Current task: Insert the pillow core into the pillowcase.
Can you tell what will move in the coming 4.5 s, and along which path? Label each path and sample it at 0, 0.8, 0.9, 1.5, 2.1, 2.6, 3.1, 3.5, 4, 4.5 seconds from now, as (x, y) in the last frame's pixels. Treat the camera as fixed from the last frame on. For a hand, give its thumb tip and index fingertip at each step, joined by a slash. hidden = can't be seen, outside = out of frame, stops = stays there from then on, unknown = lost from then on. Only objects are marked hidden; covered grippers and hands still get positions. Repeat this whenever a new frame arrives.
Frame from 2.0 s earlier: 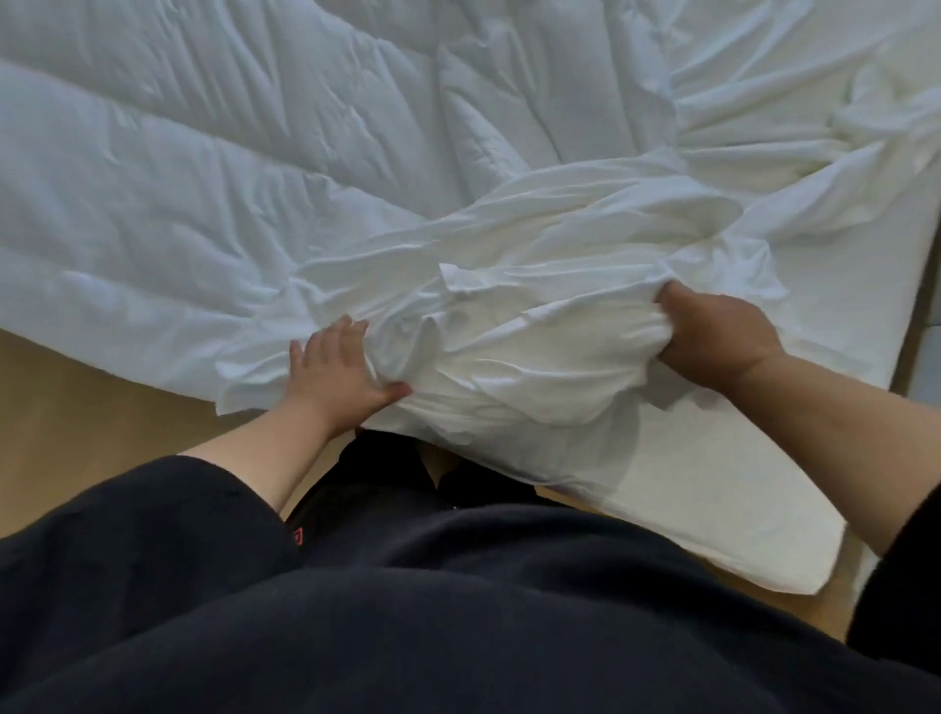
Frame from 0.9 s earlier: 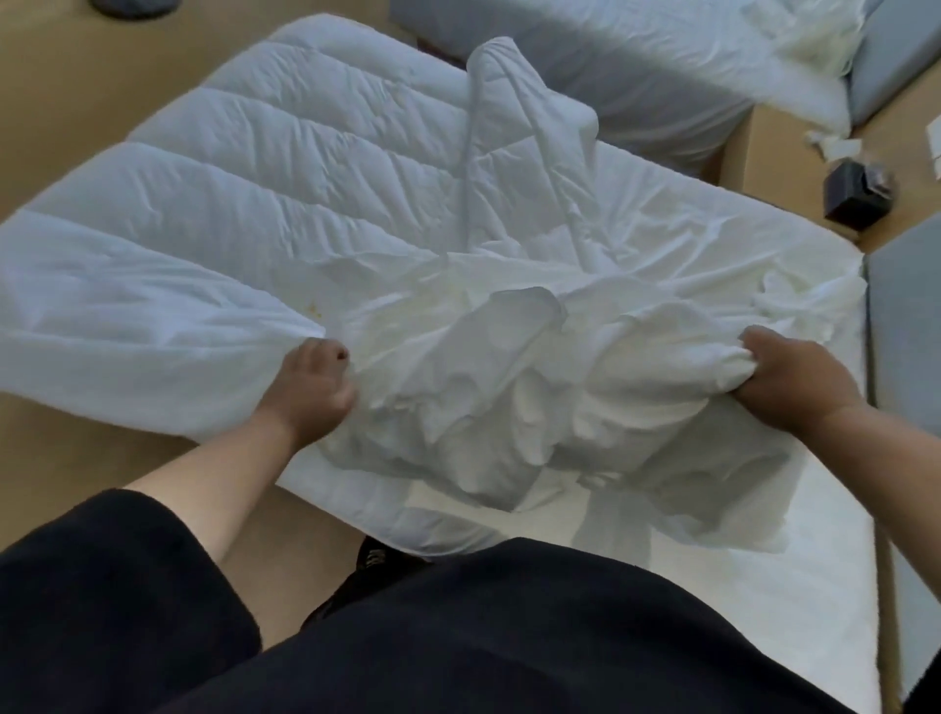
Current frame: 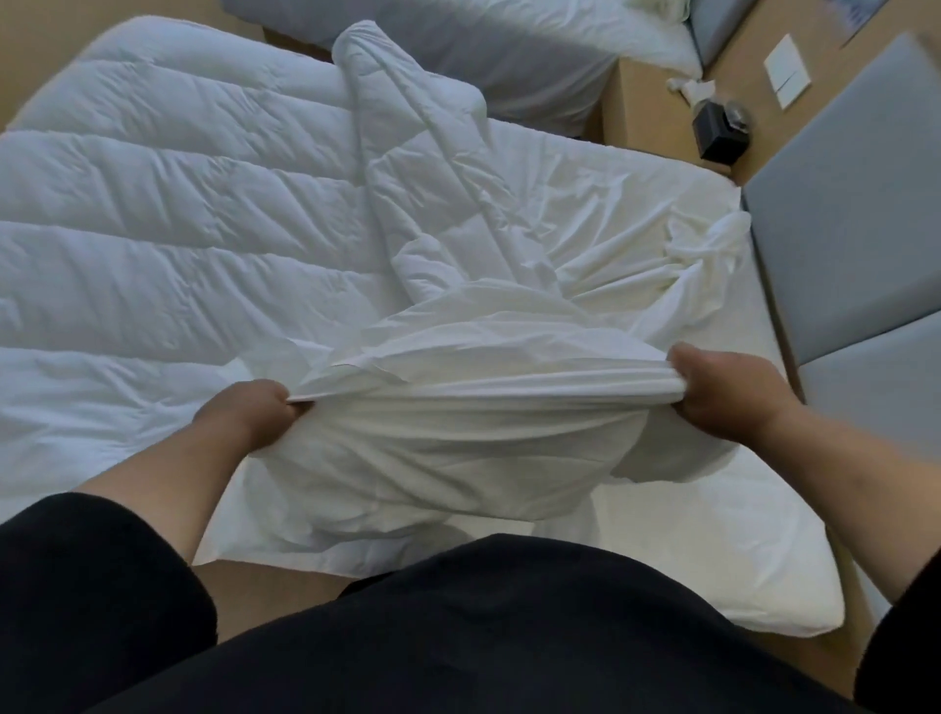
white duvet cover: (493, 390) (610, 387) (609, 390) (606, 372) (592, 364) (567, 382) (594, 343) (629, 353) (610, 373) (606, 382)
white quilted duvet: (206, 250) (206, 250) (206, 250) (206, 250) (206, 250) (435, 239) (436, 187) (448, 198) (464, 208) (464, 208)
left hand: (305, 396)/(285, 416) (589, 355)/(570, 312) (594, 354)/(572, 312) (585, 357)/(555, 370) (597, 340)/(587, 359) (515, 313)/(501, 301) (562, 333)/(563, 320) (589, 376)/(607, 377) (601, 328)/(605, 325) (599, 346)/(590, 344)
right hand: (671, 391)/(682, 375) (641, 491)/(626, 455) (651, 442)/(643, 415) (622, 339)/(617, 349) (574, 343)/(570, 351) (562, 345)/(581, 346) (620, 278)/(610, 271) (638, 252)/(645, 248) (630, 336)/(638, 335) (649, 350)/(653, 370)

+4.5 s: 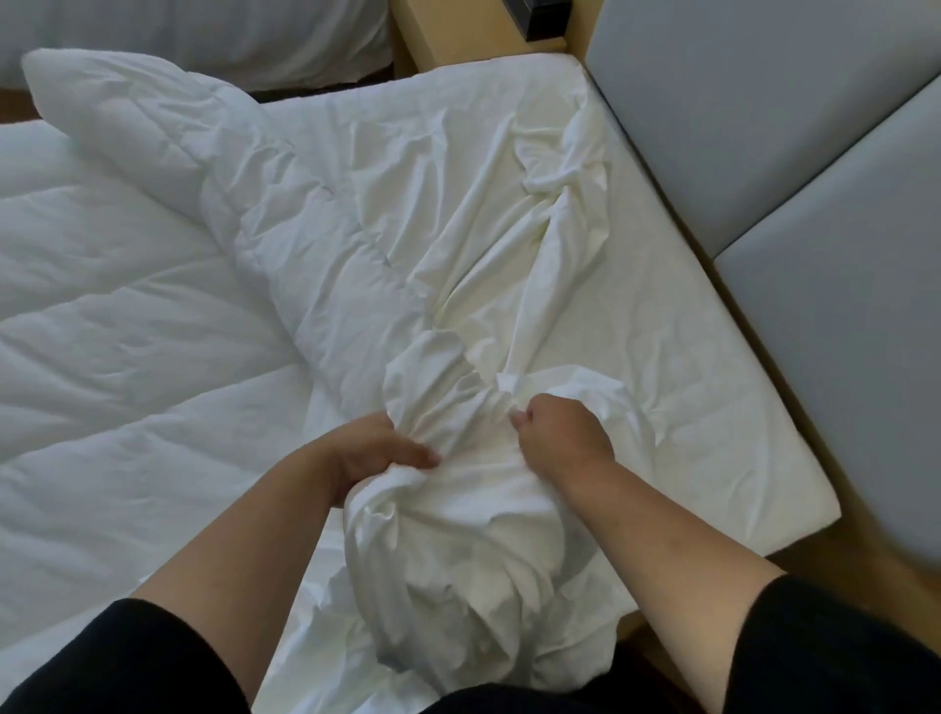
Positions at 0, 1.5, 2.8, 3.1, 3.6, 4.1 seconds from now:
white duvet cover: (478, 486) (469, 495) (460, 564) (415, 590) (400, 582) (401, 678)
left hand: (442, 460)/(443, 434) (382, 401)/(409, 403) (351, 615)/(346, 592) (105, 566)/(65, 568) (325, 643)/(279, 596) outside
right hand: (518, 404)/(533, 431) (478, 488)/(486, 465) (530, 526)/(539, 480) (612, 436)/(604, 399) (456, 595)/(425, 517) outside

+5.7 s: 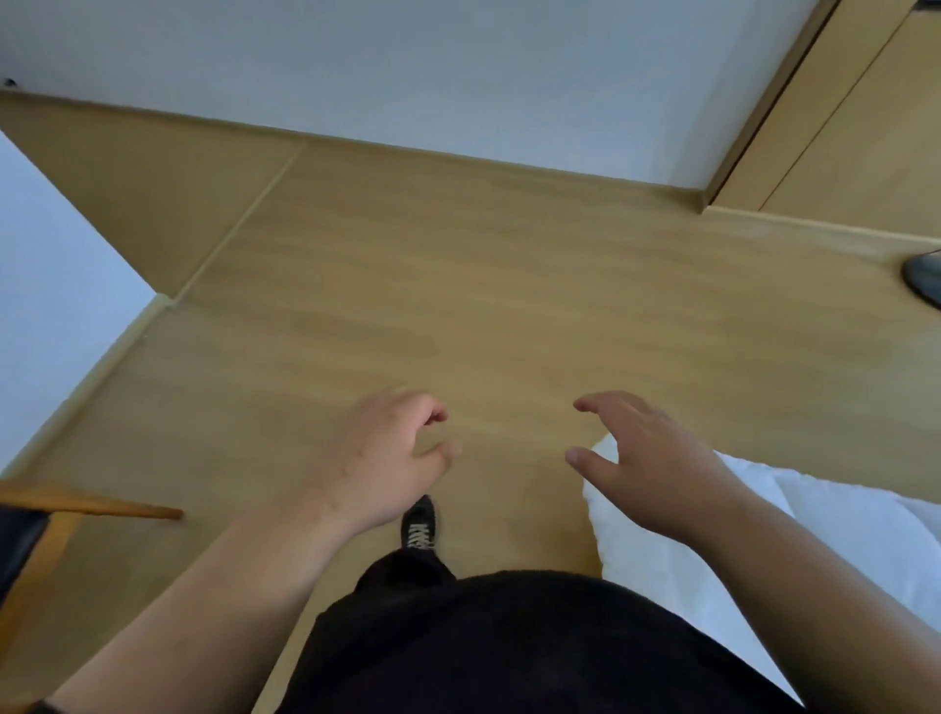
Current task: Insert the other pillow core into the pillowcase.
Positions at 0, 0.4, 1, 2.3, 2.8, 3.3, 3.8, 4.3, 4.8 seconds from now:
left hand: (460, 432)/(449, 402) (534, 222)/(537, 216) (777, 111)/(772, 118) outside outside outside outside outside outside
right hand: (570, 443)/(573, 395) (607, 263)/(626, 238) (826, 154)/(843, 149) outside outside outside outside outside outside

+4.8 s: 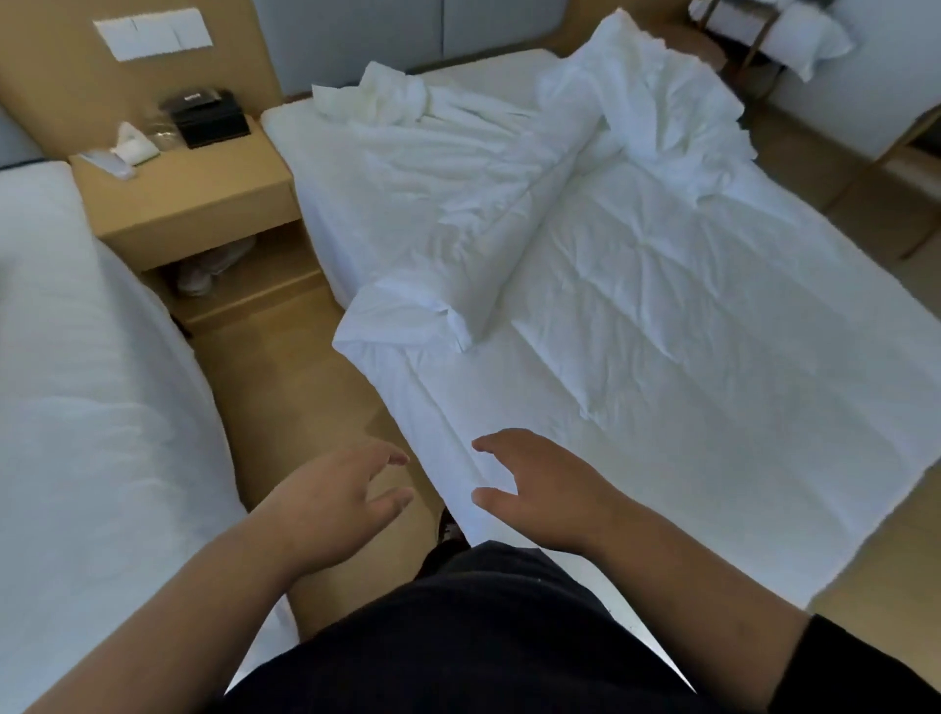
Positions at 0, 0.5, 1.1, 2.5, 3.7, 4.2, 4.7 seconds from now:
white duvet cover: (544, 125) (544, 125) (544, 125) (440, 166) (491, 62) (505, 67) (526, 80)
left hand: (412, 482)/(413, 447) (311, 242)/(308, 234) (257, 110)/(267, 111) (371, 155)/(384, 163) (417, 85)/(408, 84) (377, 31)/(363, 15) (463, 67)/(459, 76)
right hand: (475, 486)/(470, 435) (381, 239)/(377, 220) (311, 137)/(323, 131) (394, 188)/(403, 191) (340, 23)/(352, 30) (462, 51)/(464, 77) (409, 59)/(412, 75)

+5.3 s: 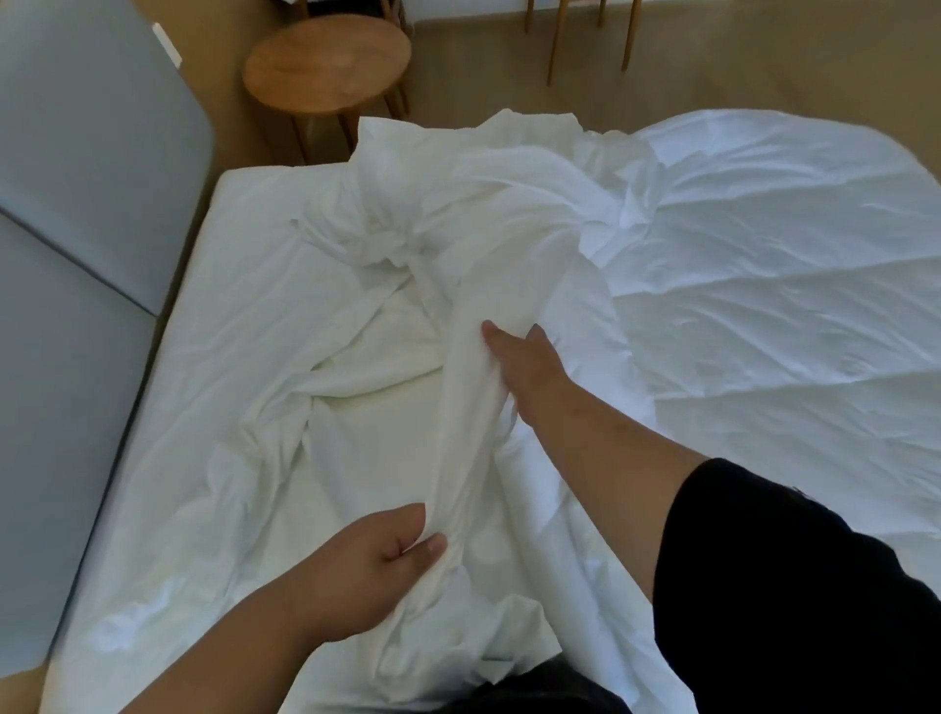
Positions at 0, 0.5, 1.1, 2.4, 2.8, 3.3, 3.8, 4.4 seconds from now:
white duvet cover: (463, 309) (455, 332) (427, 366) (467, 384) (486, 407) (445, 457) (374, 477) (395, 420)
white quilted duvet: (765, 339) (765, 339) (765, 339) (765, 339) (765, 339) (812, 611) (660, 308) (660, 308)
left hand: (443, 531)/(398, 554) (427, 519)/(426, 548) (375, 553)/(392, 563) (514, 597)/(501, 594) (506, 648)/(508, 670) (471, 702)/(463, 683) outside outside
right hand: (486, 318)/(495, 325) (426, 440)/(422, 449) (405, 576)/(396, 537) (484, 644)/(487, 624) (687, 702)/(710, 690) (655, 675)/(659, 688) (440, 655)/(440, 643) (393, 620)/(375, 620)

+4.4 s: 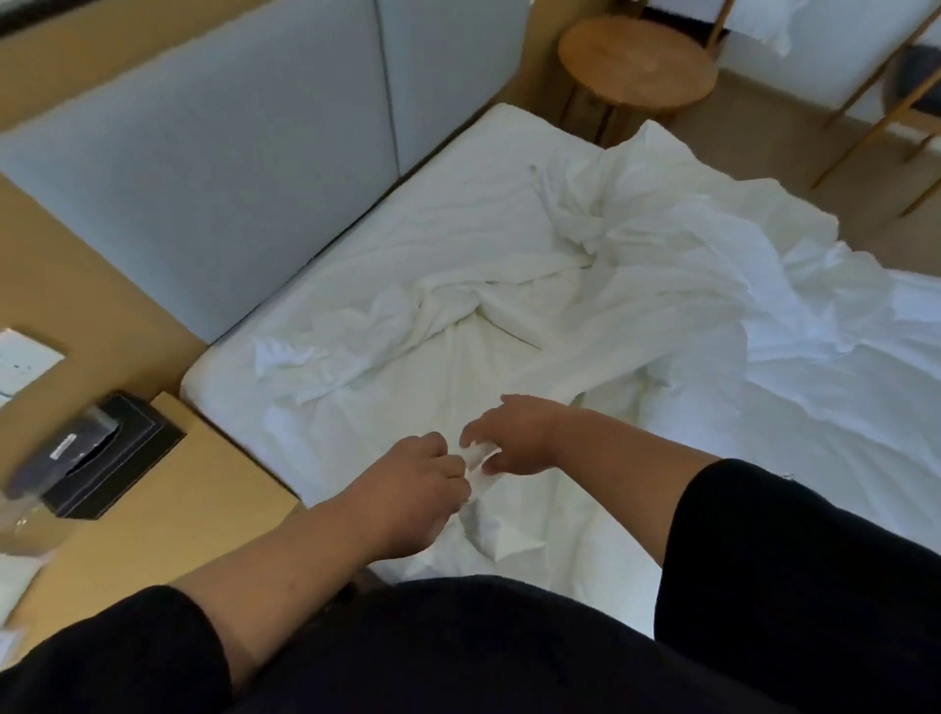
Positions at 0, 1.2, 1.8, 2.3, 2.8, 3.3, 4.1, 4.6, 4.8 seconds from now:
white duvet cover: (588, 324) (633, 310) (633, 313) (636, 310) (629, 310) (657, 302) (647, 296) (635, 298) (639, 293)
left hand: (450, 503)/(440, 515) (504, 404)/(475, 437) (466, 449)/(464, 421) (443, 398)/(463, 385) (514, 430)/(483, 431) (470, 390)/(484, 379) (495, 390)/(508, 383) (433, 433)/(441, 438) (497, 413)/(509, 387)
right hand: (487, 457)/(469, 451) (536, 450)/(535, 410) (554, 431)/(567, 406) (514, 409)/(515, 390) (507, 404)/(517, 396) (524, 385)/(507, 383) (520, 390)/(510, 382) (511, 434)/(504, 420) (498, 389)/(496, 397)

